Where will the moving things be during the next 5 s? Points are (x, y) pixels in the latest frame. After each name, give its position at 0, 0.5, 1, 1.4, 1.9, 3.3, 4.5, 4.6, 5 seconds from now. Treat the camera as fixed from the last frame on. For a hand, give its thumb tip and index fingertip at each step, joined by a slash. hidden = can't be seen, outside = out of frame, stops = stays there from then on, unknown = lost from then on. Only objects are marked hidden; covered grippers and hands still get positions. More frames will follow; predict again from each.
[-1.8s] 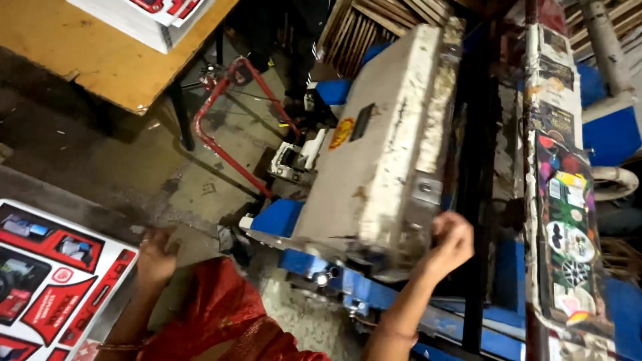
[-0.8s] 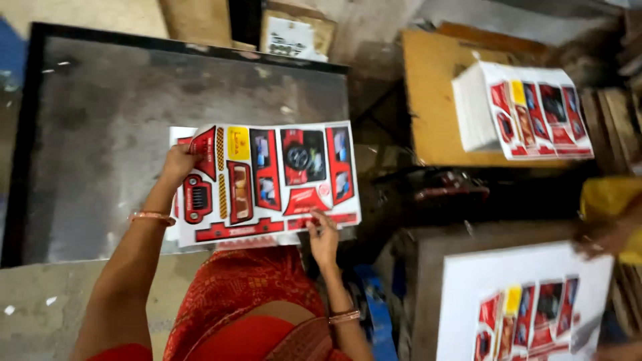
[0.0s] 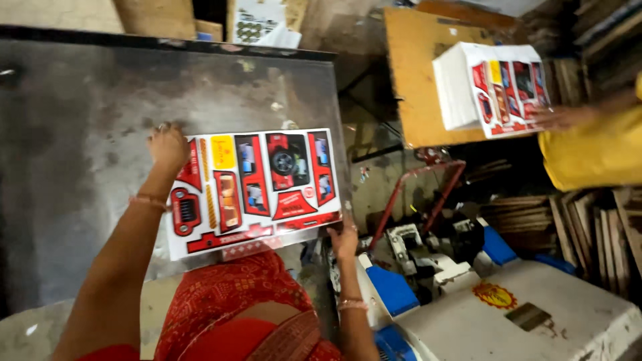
red car sticker sheet: (256, 191) (214, 160) (214, 160) (214, 160) hidden hidden hidden hidden hidden
red car sticker sheet: hidden hidden (534, 316) (398, 201) (244, 178) (289, 186) hidden hidden hidden
red car sticker sheet: (510, 92) (510, 92) (510, 92) (510, 92) (510, 92) hidden (236, 178) (239, 178) (240, 182)
left hand: (186, 140)/(182, 132) (345, 237)/(351, 224) (380, 269)/(385, 259) (322, 184)/(321, 179) (162, 143)/(151, 139) (365, 247)/(369, 238) (158, 138)/(144, 117) (167, 134)/(163, 121) (180, 132)/(170, 122)
right hand: (327, 232)/(343, 213) (424, 335)/(422, 329) (479, 301)/(489, 307) (366, 242)/(374, 229) (292, 223)/(302, 200) outside (304, 228)/(325, 190) (311, 221)/(331, 191) (315, 228)/(331, 206)

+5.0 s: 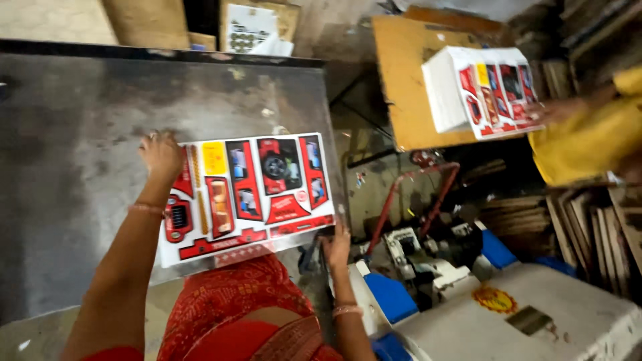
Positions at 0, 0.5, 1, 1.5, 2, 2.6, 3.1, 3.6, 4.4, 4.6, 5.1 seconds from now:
red car sticker sheet: hidden hidden (498, 289) (300, 189) (238, 189) (237, 191) (250, 199) (250, 199) hidden hidden hidden
red car sticker sheet: (499, 92) (499, 92) (499, 92) (499, 92) hidden hidden hidden (444, 265) (243, 193) (247, 194) (248, 189)
left hand: (185, 147)/(175, 137) (344, 244)/(348, 232) (392, 271)/(392, 255) (223, 173)/(219, 171) (161, 156)/(151, 139) (234, 173)/(231, 161) (357, 251)/(359, 239) (388, 251)/(384, 242) (162, 152)/(153, 135) (174, 149)/(174, 145) (294, 206)/(291, 186)
right hand: (320, 239)/(336, 217) (458, 348)/(451, 345) (448, 281)/(454, 278) (334, 235)/(336, 223) (311, 236)/(331, 203) (329, 253)/(335, 245) outside (391, 266)/(407, 253) (311, 234)/(334, 201) (316, 231)/(336, 208) (304, 219)/(307, 196)

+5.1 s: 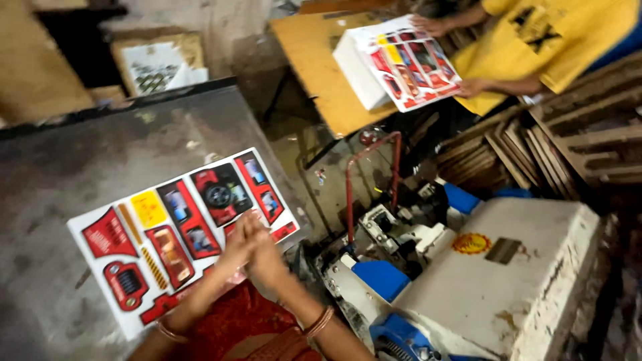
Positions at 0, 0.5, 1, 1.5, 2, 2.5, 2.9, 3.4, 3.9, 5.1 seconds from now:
red car sticker sheet: (411, 65) (411, 65) (411, 65) (411, 65) hidden hidden hidden (439, 228) (181, 235) (205, 212)
left hand: (251, 230)/(241, 212) (285, 219)/(289, 249) (289, 294)/(293, 299) (273, 232)/(273, 225) (311, 269)/(304, 228) (355, 245)/(355, 263) (342, 243)/(343, 247) (353, 253)/(353, 245) (100, 253)/(95, 255) (260, 220)/(257, 208)
right hand: (263, 239)/(256, 216) (283, 276)/(282, 274) (261, 291)/(258, 287) (269, 274)/(261, 256) (322, 291)/(313, 229) (328, 322)/(353, 273) (512, 333)/(511, 329) (404, 244)/(420, 242) (262, 242)/(261, 228) (337, 277)/(336, 271)

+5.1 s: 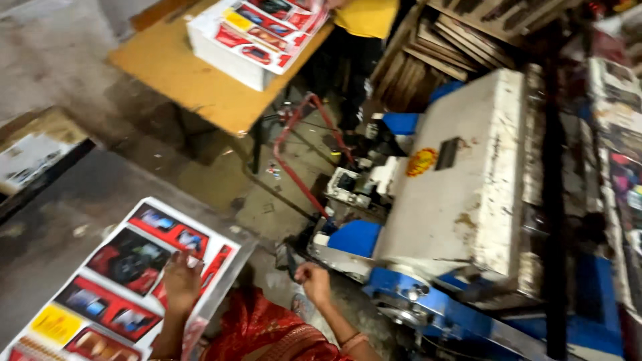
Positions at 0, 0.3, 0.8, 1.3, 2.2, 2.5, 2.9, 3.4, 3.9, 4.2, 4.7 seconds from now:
red car sticker sheet: hidden hidden (325, 178) (114, 321) (134, 307) (135, 313) (128, 313) (131, 310) (131, 305) (132, 298) (119, 284)
left hand: (197, 263)/(187, 254) (255, 242)/(252, 231) (276, 235)/(273, 225) outside outside/(5, 346) outside/(2, 349) outside/(2, 349) outside/(9, 351) (23, 360)/(3, 346) (45, 338)/(24, 335) (229, 261)/(227, 251)
right hand: (303, 272)/(299, 267) (490, 223)/(485, 219) (311, 218)/(313, 197) (186, 290)/(178, 272) (227, 271)/(225, 235) (224, 266)/(224, 241) (225, 266)/(227, 247) (233, 263)/(232, 250) (235, 264)/(236, 250) (253, 281)/(254, 270) (295, 286)/(294, 283)

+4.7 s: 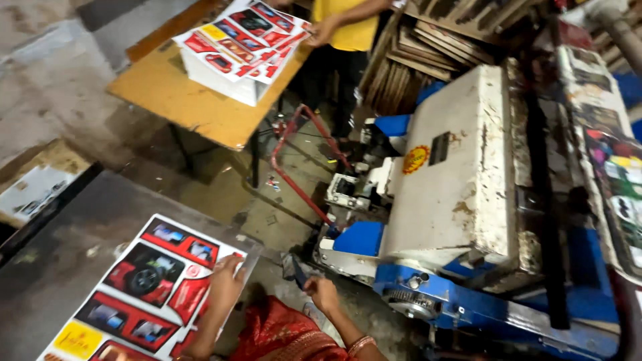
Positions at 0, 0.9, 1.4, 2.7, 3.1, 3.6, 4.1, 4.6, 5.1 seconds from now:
red car sticker sheet: hidden (419, 151) (213, 246) (139, 331) (159, 279) (159, 279) hidden hidden hidden
red car sticker sheet: (244, 38) (244, 38) (244, 38) hidden hidden (301, 190) (122, 339) (150, 323) (118, 333)
left hand: (243, 269)/(240, 259) (291, 250)/(288, 244) (150, 299)/(148, 300) (85, 330)/(73, 336) (242, 259)/(236, 252) (274, 232)/(275, 231) outside outside (114, 316)/(90, 310)
right hand: (308, 289)/(307, 287) (403, 174)/(413, 171) (237, 272)/(231, 260) (280, 266)/(273, 254) (490, 191)/(479, 191) (291, 235)/(295, 213) (196, 302)/(183, 289) (235, 277)/(229, 242) (258, 283)/(253, 269)

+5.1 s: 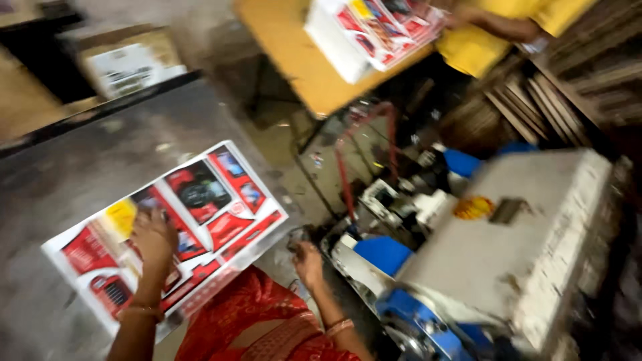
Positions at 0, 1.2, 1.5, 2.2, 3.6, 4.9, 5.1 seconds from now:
red car sticker sheet: (169, 236) (130, 253) hidden hidden hidden hidden hidden
red car sticker sheet: hidden (267, 201) (174, 236) (184, 239) (148, 239) hidden hidden
red car sticker sheet: (386, 25) (386, 25) (386, 25) hidden (304, 190) (168, 235) (178, 220)
left hand: (171, 220)/(156, 205) (187, 211)/(185, 210) (78, 257)/(75, 256) (85, 231)/(83, 223) (234, 210)/(233, 208) (124, 223)/(112, 215) (230, 224)/(224, 206)
right hand: (297, 254)/(298, 240) (286, 234)/(285, 220) (243, 253)/(237, 229) (281, 235)/(285, 206) (296, 237)/(299, 218) (289, 246)/(300, 220) (354, 258)/(354, 252)

